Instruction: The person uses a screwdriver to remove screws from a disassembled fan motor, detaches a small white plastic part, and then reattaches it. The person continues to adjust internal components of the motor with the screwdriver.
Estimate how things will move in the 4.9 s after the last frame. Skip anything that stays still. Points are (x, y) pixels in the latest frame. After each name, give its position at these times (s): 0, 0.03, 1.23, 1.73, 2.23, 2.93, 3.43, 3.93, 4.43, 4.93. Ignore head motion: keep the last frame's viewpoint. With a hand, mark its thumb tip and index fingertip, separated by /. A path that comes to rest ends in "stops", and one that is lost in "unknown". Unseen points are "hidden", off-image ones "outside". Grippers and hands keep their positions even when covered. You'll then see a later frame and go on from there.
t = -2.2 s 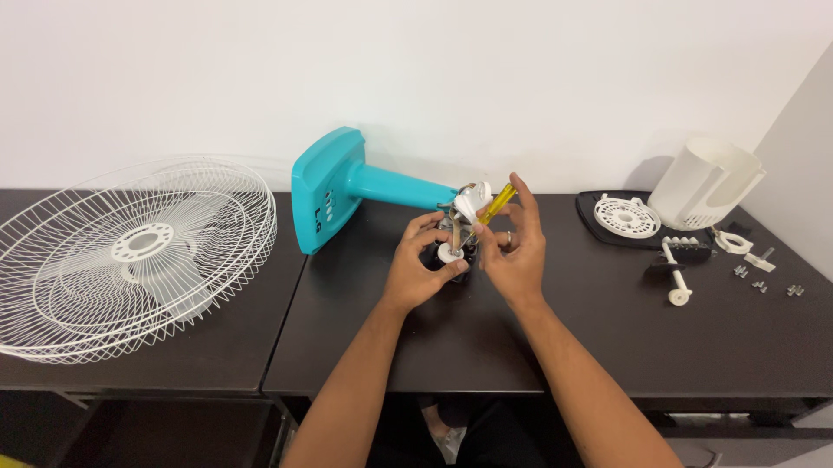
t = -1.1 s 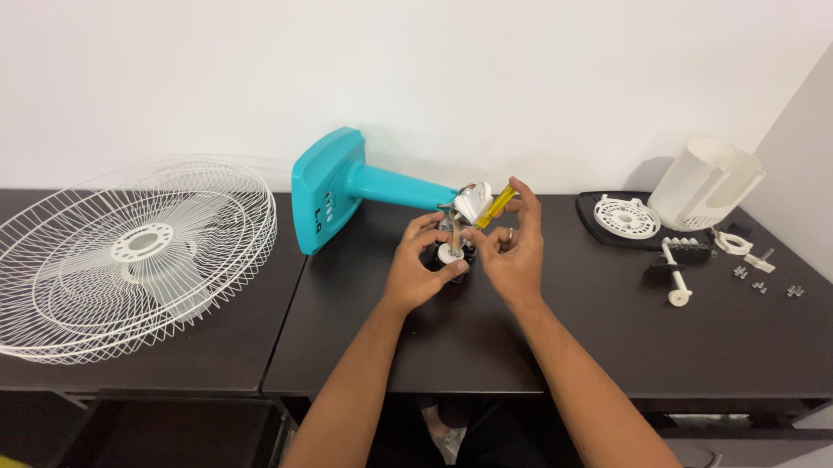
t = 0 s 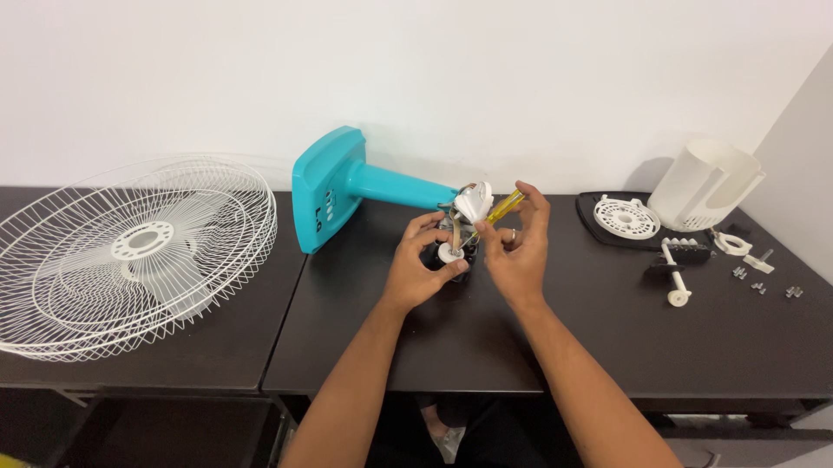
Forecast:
left hand: (466, 266)/(456, 245) (467, 266)/(456, 244) (466, 266)/(454, 243) (465, 266)/(455, 245) (466, 266)/(454, 246) (465, 268)/(455, 245) (466, 268)/(455, 247) (462, 257)/(441, 232) (458, 252)/(457, 243) (455, 247)/(451, 244)
right hand: (481, 221)/(521, 183) (482, 221)/(521, 181) (469, 229)/(514, 179) (475, 226)/(514, 175) (483, 220)/(517, 176) (480, 224)/(515, 178) (475, 226)/(516, 183) (502, 220)/(509, 195) (495, 227)/(496, 205) (494, 229)/(494, 209)

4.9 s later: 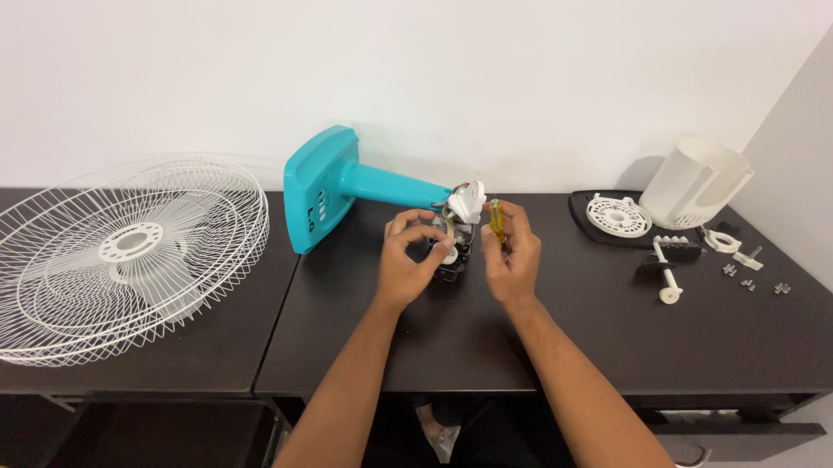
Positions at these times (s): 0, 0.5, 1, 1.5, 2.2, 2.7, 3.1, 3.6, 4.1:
yellow-handled screwdriver: (497, 224) (486, 242) (478, 243) (471, 248) (470, 243) (477, 238) (574, 237) (772, 284) (778, 296)
small metal screw: (450, 252) (450, 252) (450, 252) (444, 244) (444, 239) (453, 233) hidden hidden hidden
left hand: (450, 246)/(445, 243) (436, 233)/(430, 235) (441, 234)/(441, 234) (442, 233)/(444, 240) (444, 241)/(445, 239) (453, 235)/(445, 234) (549, 269)/(539, 264) (769, 337)/(769, 254) (743, 321)/(748, 244)
right hand: (488, 228)/(488, 208) (472, 234)/(468, 232) (453, 237)/(453, 231) (447, 241)/(448, 232) (448, 238)/(450, 234) (457, 233)/(460, 229) (566, 238)/(560, 220) (762, 290)/(775, 282) (760, 295)/(770, 290)

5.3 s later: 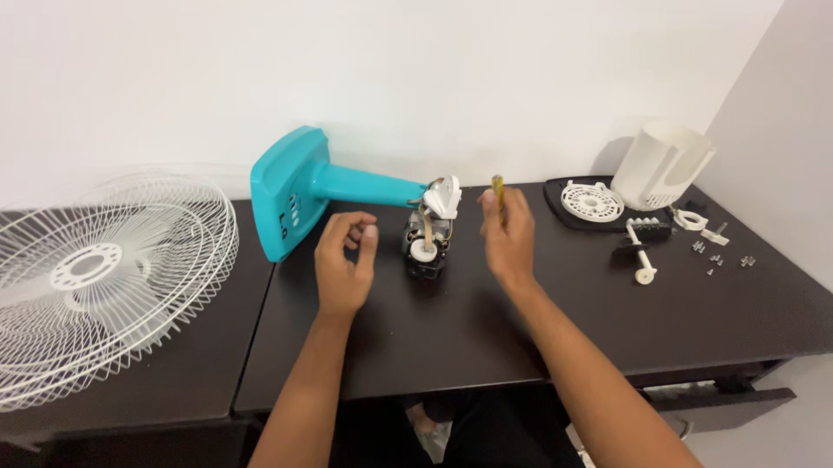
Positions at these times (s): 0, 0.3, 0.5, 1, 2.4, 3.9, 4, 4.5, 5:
yellow-handled screwdriver: (498, 195) (493, 224) (491, 216) (481, 215) (715, 253) (535, 247) stops
small metal screw: (711, 272) (711, 272) (711, 272) (711, 272) hidden (504, 244) stops
left hand: (371, 227)/(370, 220) (430, 262)/(419, 234) (432, 262)/(424, 241) (428, 257)/(426, 251) (588, 251)/(576, 247) (499, 242)/(499, 235) (498, 243)/(499, 234) (500, 246)/(502, 239) (501, 247)/(504, 242)
right hand: (487, 192)/(481, 206) (496, 199)/(485, 207) (485, 202)/(481, 212) (471, 211)/(473, 217) (688, 254)/(699, 261) (508, 246)/(515, 240) stops

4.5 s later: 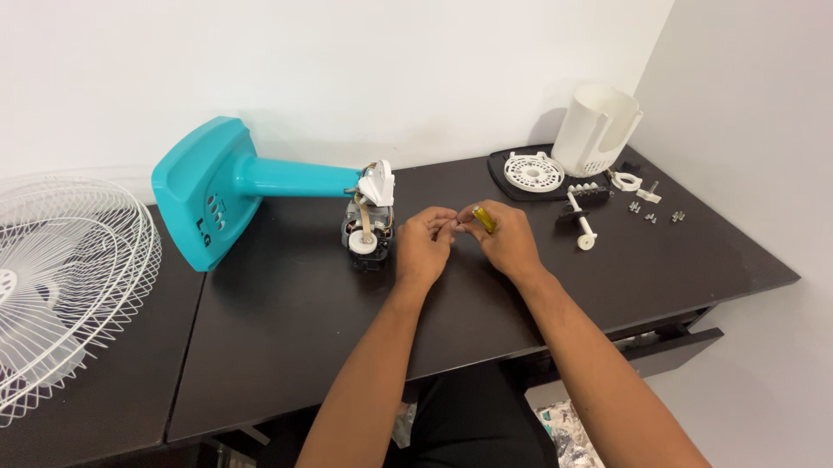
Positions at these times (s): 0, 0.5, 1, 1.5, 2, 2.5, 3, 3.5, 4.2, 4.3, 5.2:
yellow-handled screwdriver: (485, 221) (485, 221) (485, 220) (485, 220) (483, 222) (483, 222) (483, 223) (481, 225) (502, 216) (510, 215) (483, 226)
right hand: (458, 224)/(464, 215) (460, 229)/(464, 217) (459, 231)/(466, 216) (457, 230)/(464, 213) (457, 230)/(464, 216) (455, 230)/(466, 220) (456, 228)/(469, 220) (462, 228)/(465, 219) (480, 202)/(476, 209) (490, 197)/(482, 204) (485, 232)/(491, 230)

